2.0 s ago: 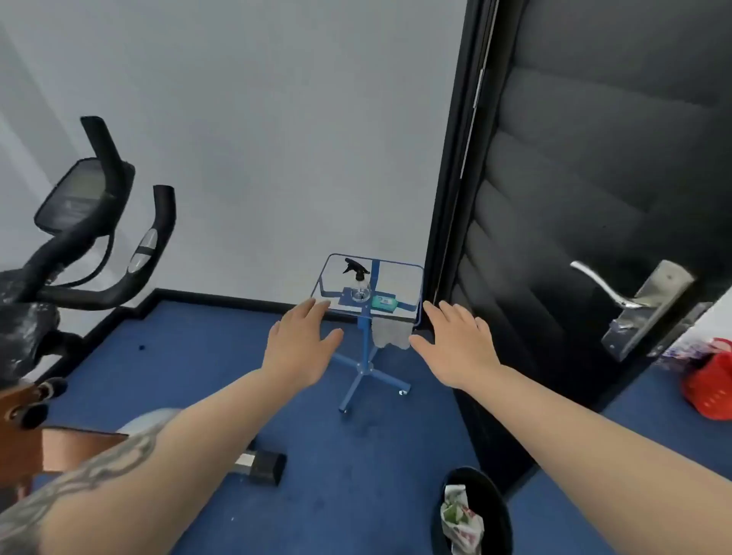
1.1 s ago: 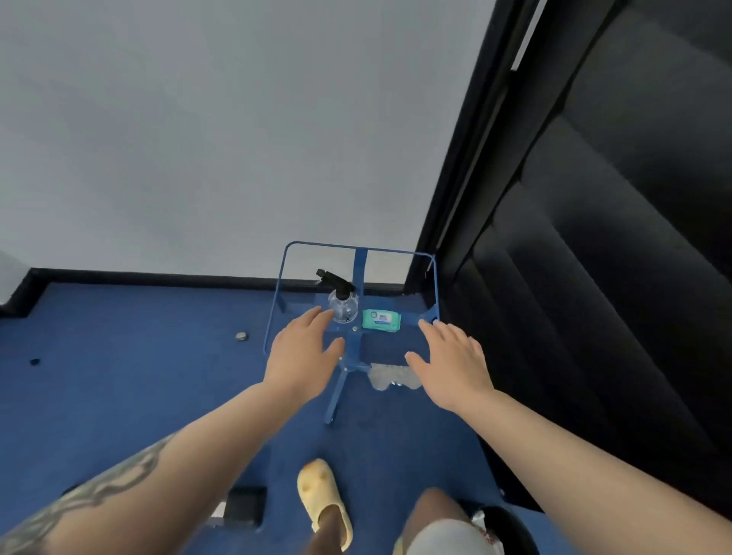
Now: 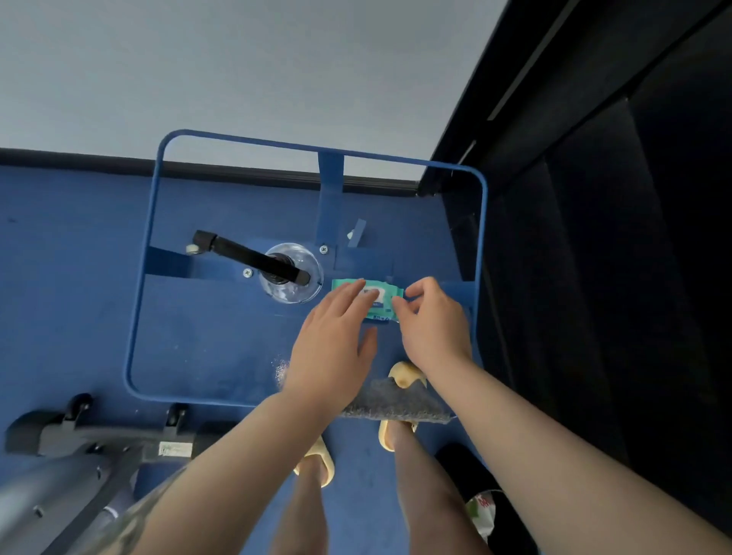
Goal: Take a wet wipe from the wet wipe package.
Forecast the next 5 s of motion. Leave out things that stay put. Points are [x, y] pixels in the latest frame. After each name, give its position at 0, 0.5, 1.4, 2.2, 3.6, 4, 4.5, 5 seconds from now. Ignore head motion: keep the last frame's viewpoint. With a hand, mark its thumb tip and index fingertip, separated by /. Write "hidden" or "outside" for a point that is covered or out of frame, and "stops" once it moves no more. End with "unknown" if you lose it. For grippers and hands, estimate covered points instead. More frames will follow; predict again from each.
teal wet wipe package: [373, 299] [365, 296] [363, 295] [388, 297] [367, 314] [362, 317] [358, 326] [358, 330]
left hand: [370, 328]/[374, 289] [371, 318]/[369, 285] [372, 295]/[373, 298] [324, 301]/[334, 310] [353, 301]/[355, 301] [351, 300]/[353, 301] [345, 307]/[349, 308] [370, 333]/[368, 292]
right hand: [399, 293]/[408, 292] [396, 296]/[393, 304] [392, 302]/[388, 312] [441, 289]/[438, 300] [378, 311]/[387, 307] [372, 311]/[384, 314] [370, 322]/[379, 320] [372, 319]/[384, 320]

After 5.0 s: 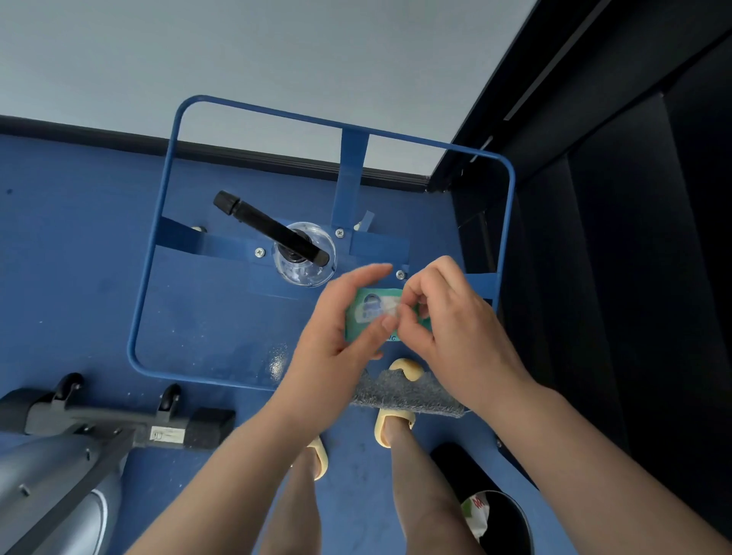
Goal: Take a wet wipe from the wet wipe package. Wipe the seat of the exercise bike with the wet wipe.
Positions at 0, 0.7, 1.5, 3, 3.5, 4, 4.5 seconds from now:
teal wet wipe package: [382, 312] [372, 320] [377, 316] [376, 272] [364, 282] stops
white wet wipe: hidden [393, 312] [395, 303] [418, 307] [318, 415] hidden hidden
left hand: [394, 316]/[394, 274] [388, 341]/[380, 302] [399, 331]/[380, 303] [367, 305]/[362, 268] [105, 420]/[129, 359] unknown
right hand: [394, 303]/[407, 304] [412, 312]/[414, 310] [415, 295]/[413, 301] [444, 288]/[444, 292] [349, 373]/[369, 387] unknown

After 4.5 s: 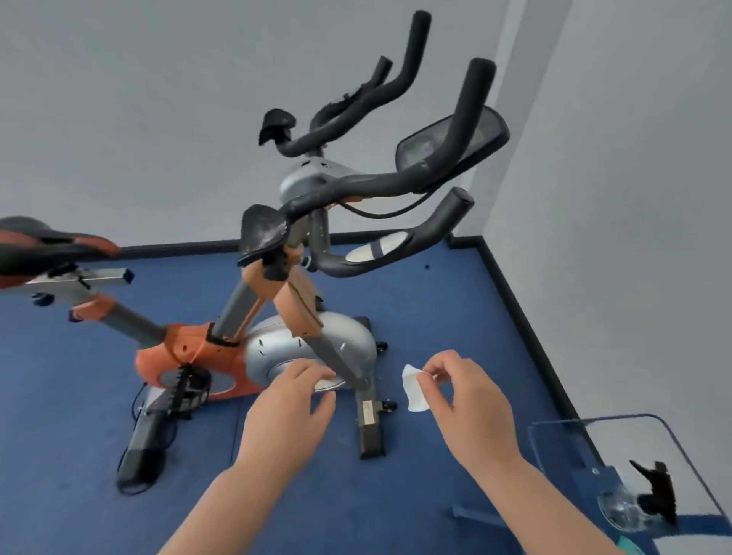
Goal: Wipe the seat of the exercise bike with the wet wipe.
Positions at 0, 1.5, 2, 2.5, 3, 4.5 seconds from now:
white wet wipe: [414, 388] outside outside outside outside outside
left hand: [332, 389]/[338, 377] outside outside outside outside outside
right hand: [422, 374]/[428, 381] outside outside outside outside outside

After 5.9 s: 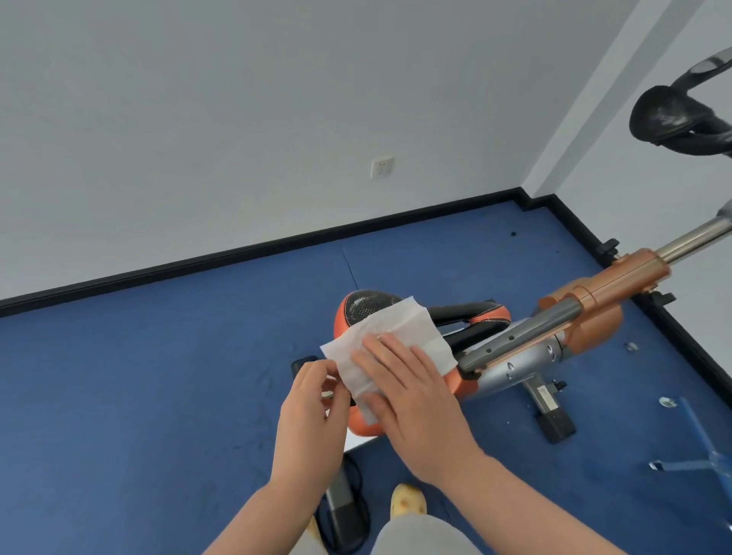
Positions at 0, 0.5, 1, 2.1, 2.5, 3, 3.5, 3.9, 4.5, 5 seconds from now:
white wet wipe: [387, 347] [411, 348] [396, 356] [480, 321] [482, 309] [489, 311] [478, 320] [433, 322] [426, 325] [460, 317]
left hand: [345, 378]/[358, 376] [337, 380]/[358, 375] [330, 384]/[348, 378] [414, 353]/[434, 333] [415, 337]/[418, 317] [422, 331]/[420, 310] [405, 330]/[402, 307] [396, 352]/[363, 315] [402, 360]/[356, 319] [404, 360]/[358, 319]
right hand: [370, 384]/[359, 350] [396, 385]/[392, 344] [372, 393]/[369, 354] [461, 349]/[466, 309] [472, 338]/[463, 302] [484, 313]/[457, 298] [480, 335]/[461, 307] [420, 325]/[407, 296] [426, 333]/[402, 297] [471, 315]/[453, 305]

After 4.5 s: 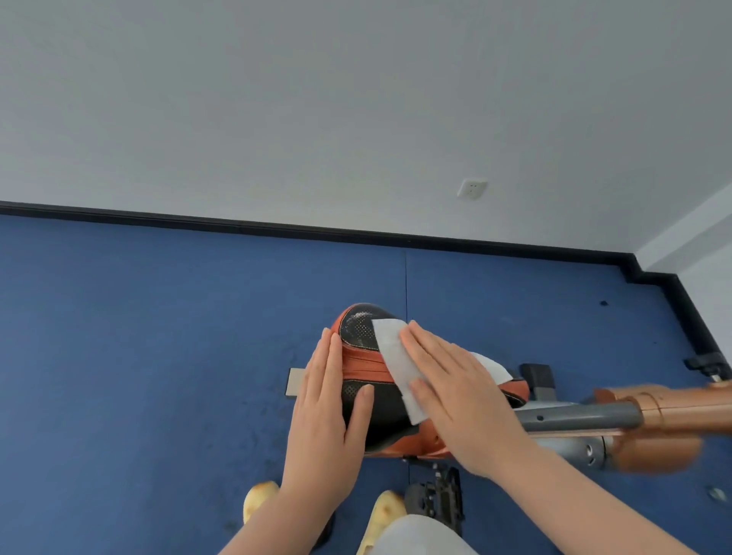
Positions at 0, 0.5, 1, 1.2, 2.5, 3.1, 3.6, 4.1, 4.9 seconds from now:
white wet wipe: [417, 365] [467, 371] [439, 369] [404, 355] [383, 342] [361, 340] [348, 331] [336, 334] [440, 363]
left hand: [369, 391]/[340, 330] [370, 393]/[341, 331] [367, 386]/[342, 327] [356, 385]/[339, 336] [359, 393]/[327, 342] [351, 414]/[313, 359] [346, 414]/[305, 361] [349, 399]/[315, 346] [391, 355]/[400, 317]
right hand: [414, 374]/[404, 326] [477, 374]/[467, 355] [420, 377]/[426, 334] [384, 374]/[380, 326] [391, 343]/[376, 302] [361, 361]/[341, 315] [351, 331]/[336, 307] [337, 312]/[324, 306] [424, 359]/[423, 337]

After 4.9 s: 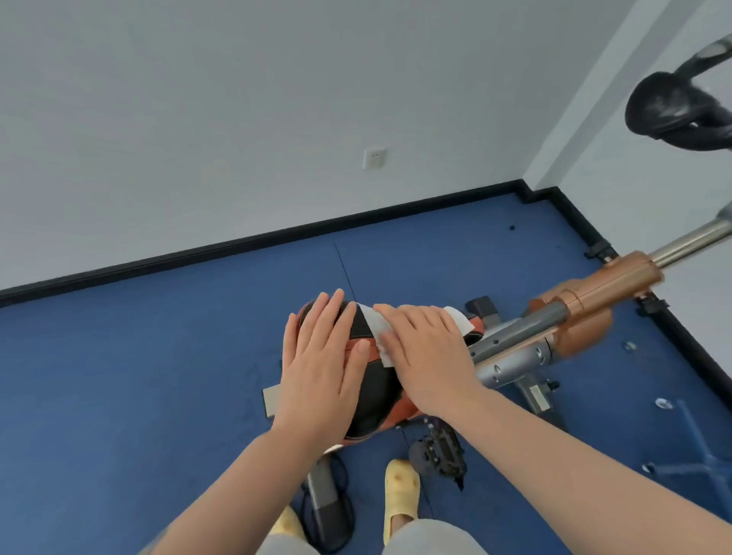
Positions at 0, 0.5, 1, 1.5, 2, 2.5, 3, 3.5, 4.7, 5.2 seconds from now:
white wet wipe: [403, 328] [404, 333] [411, 334] [383, 326] [331, 317] [429, 324] [458, 322] [345, 381] [355, 377] [397, 367]
left hand: [358, 339]/[354, 300] [333, 338]/[322, 292] [332, 347]/[338, 304] [333, 366]/[325, 319] [331, 377]/[287, 311] [351, 340]/[373, 304] [355, 333]/[373, 308] [331, 327]/[357, 306] [322, 321]/[351, 305] [318, 315]/[344, 295]
right hand: [388, 330]/[380, 311] [395, 340]/[386, 301] [398, 339]/[393, 305] [380, 313]/[368, 298] [329, 301]/[316, 298] [437, 314]/[439, 300] [444, 319]/[485, 315] [322, 404]/[368, 383] [339, 386]/[383, 363] [386, 360]/[414, 356]

